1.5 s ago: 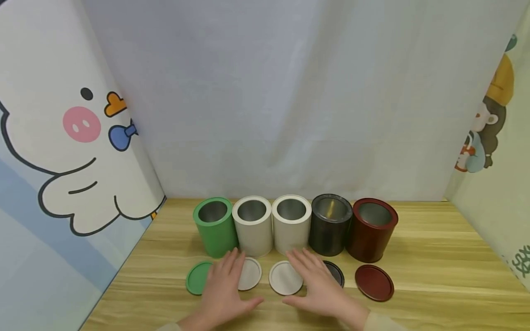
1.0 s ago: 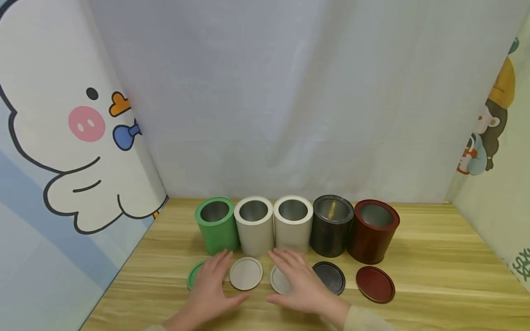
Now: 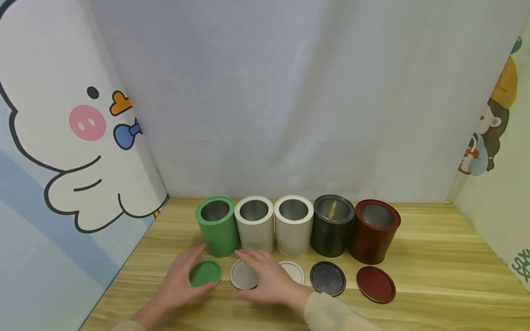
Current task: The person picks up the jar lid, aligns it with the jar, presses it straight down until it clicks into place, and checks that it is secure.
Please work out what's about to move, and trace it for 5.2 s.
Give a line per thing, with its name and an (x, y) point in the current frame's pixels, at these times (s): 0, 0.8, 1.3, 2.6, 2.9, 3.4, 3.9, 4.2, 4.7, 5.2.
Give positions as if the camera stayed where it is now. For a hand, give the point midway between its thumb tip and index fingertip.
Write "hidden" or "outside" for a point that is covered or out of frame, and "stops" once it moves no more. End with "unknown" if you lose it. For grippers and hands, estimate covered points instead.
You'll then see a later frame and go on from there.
green round lid: (205, 276) (205, 276) (205, 276) (205, 279) (206, 278) (208, 276) (209, 272) (211, 271) (214, 266) (216, 261)
left hand: (211, 258) (207, 264) (204, 265) (204, 271) (204, 272) (206, 270) (207, 267) (209, 265) (211, 262) (212, 257)
right hand: (235, 265) (224, 269) (219, 273) (214, 272) (215, 272) (216, 268) (218, 263) (220, 262) (223, 258) (226, 254)

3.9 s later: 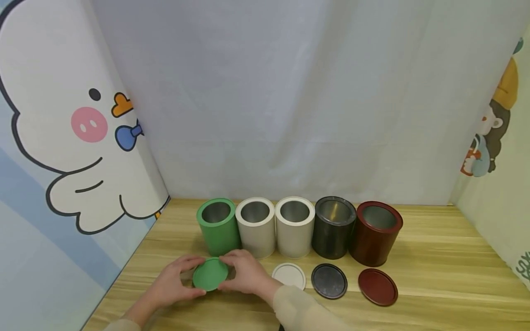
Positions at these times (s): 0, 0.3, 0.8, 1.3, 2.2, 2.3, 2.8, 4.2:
green round lid: (210, 274) (213, 273) (215, 268) (218, 263) (219, 244) (219, 241) (217, 229) (216, 211)
left hand: (208, 269) (210, 267) (212, 264) (214, 259) (214, 242) (214, 240) (212, 228) (211, 209)
right hand: (219, 265) (221, 264) (224, 260) (227, 255) (229, 237) (229, 235) (227, 224) (226, 206)

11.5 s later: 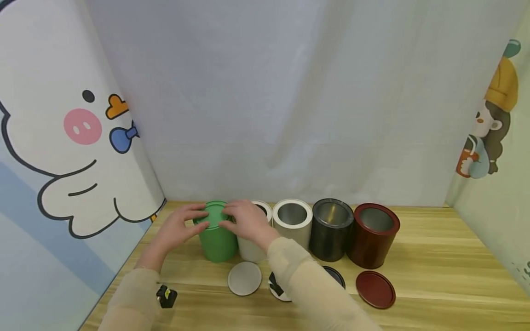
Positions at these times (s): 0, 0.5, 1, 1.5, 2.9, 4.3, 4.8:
left hand: (209, 216) (211, 215) (221, 226) (239, 242) (244, 266) (238, 273) (239, 276)
right hand: (220, 215) (226, 221) (240, 233) (250, 242) (253, 264) (253, 274) (254, 277)

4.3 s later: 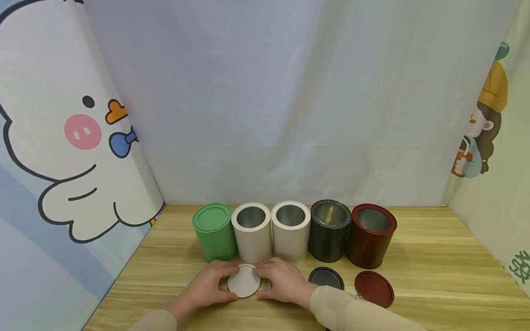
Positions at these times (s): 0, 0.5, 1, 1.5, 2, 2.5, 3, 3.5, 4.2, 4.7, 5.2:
white round lid: (244, 280) (245, 284) (245, 281) (245, 274) (247, 269) (251, 262) (251, 254) (252, 245) (251, 223) (251, 215) (251, 214)
left hand: (238, 275) (239, 278) (238, 275) (237, 268) (239, 264) (242, 258) (242, 253) (243, 244) (242, 222) (243, 214) (242, 212)
right hand: (253, 276) (254, 278) (254, 273) (254, 267) (257, 262) (259, 256) (260, 250) (260, 239) (259, 218) (258, 210) (258, 209)

